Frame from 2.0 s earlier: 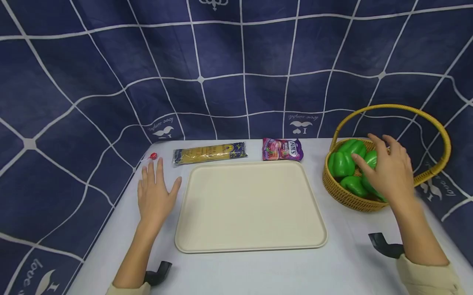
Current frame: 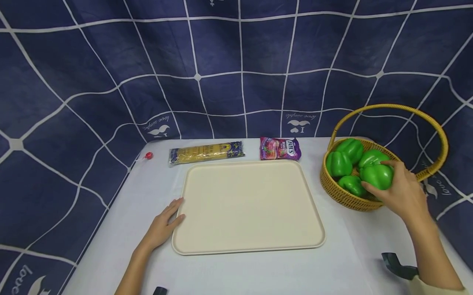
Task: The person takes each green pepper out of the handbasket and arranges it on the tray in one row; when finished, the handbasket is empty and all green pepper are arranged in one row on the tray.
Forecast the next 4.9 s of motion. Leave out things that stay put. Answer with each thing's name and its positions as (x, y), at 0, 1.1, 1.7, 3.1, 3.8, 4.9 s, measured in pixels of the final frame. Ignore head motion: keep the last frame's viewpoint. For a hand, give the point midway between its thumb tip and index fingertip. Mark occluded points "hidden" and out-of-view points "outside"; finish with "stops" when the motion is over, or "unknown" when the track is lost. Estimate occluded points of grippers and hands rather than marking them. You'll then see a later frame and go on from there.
green bell pepper: (377, 176) (267, 164) (239, 163) (196, 178) (187, 178) (188, 179)
right hand: (378, 174) (266, 165) (235, 164) (192, 177) (183, 175) (343, 170)

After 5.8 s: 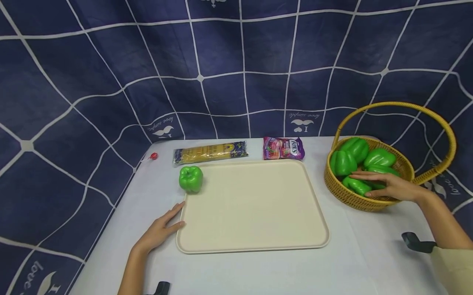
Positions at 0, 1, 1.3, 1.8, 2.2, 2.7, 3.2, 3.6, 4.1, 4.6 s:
green bell pepper: (358, 186) (356, 183) (355, 182) (359, 181) (360, 180) (351, 163) (290, 171) (272, 177) (231, 175) (213, 176)
right hand: (361, 188) (361, 183) (361, 179) (364, 179) (364, 177) (354, 161) (291, 168) (271, 174) (227, 172) (208, 173)

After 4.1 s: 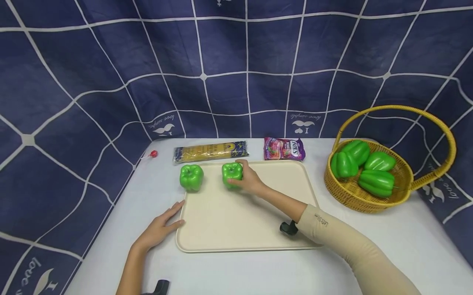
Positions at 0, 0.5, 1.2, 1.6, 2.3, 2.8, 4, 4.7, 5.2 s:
green bell pepper: (232, 175) (214, 175) stops
green bell pepper: (377, 183) (377, 183) (377, 183) (377, 183) (377, 183) (376, 182) (376, 173) (314, 166) (264, 175)
right hand: (229, 171) (210, 172) (210, 171) (214, 166) (349, 155) (381, 173) (381, 174) (311, 165) (258, 173)

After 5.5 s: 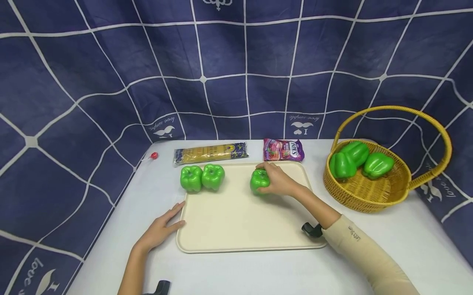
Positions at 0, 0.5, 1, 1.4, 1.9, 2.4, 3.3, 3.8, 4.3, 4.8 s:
green bell pepper: (260, 182) (259, 183) (244, 180) (237, 176) stops
right hand: (255, 180) (254, 183) (243, 179) (235, 174) (234, 173) (269, 164) (350, 160) stops

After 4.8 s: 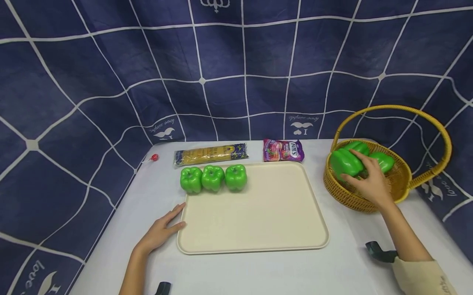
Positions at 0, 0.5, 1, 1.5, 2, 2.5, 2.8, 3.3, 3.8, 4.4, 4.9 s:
green bell pepper: (346, 164) (314, 163) (281, 173) (270, 182) (261, 178) stops
right hand: (348, 162) (315, 162) (276, 170) (263, 181) (255, 176) unknown

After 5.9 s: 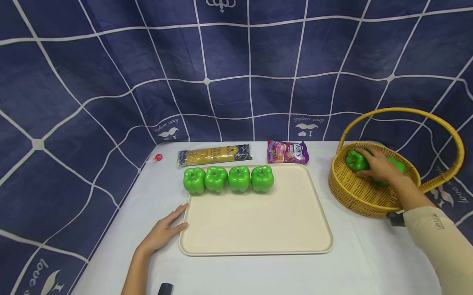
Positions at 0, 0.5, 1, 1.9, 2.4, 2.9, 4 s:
green bell pepper: (358, 161) (356, 161) (356, 165) (313, 170) (293, 187) (295, 186) (286, 180)
right hand: (358, 162) (355, 162) (357, 165) (318, 172) (297, 184) (298, 185) (288, 177)

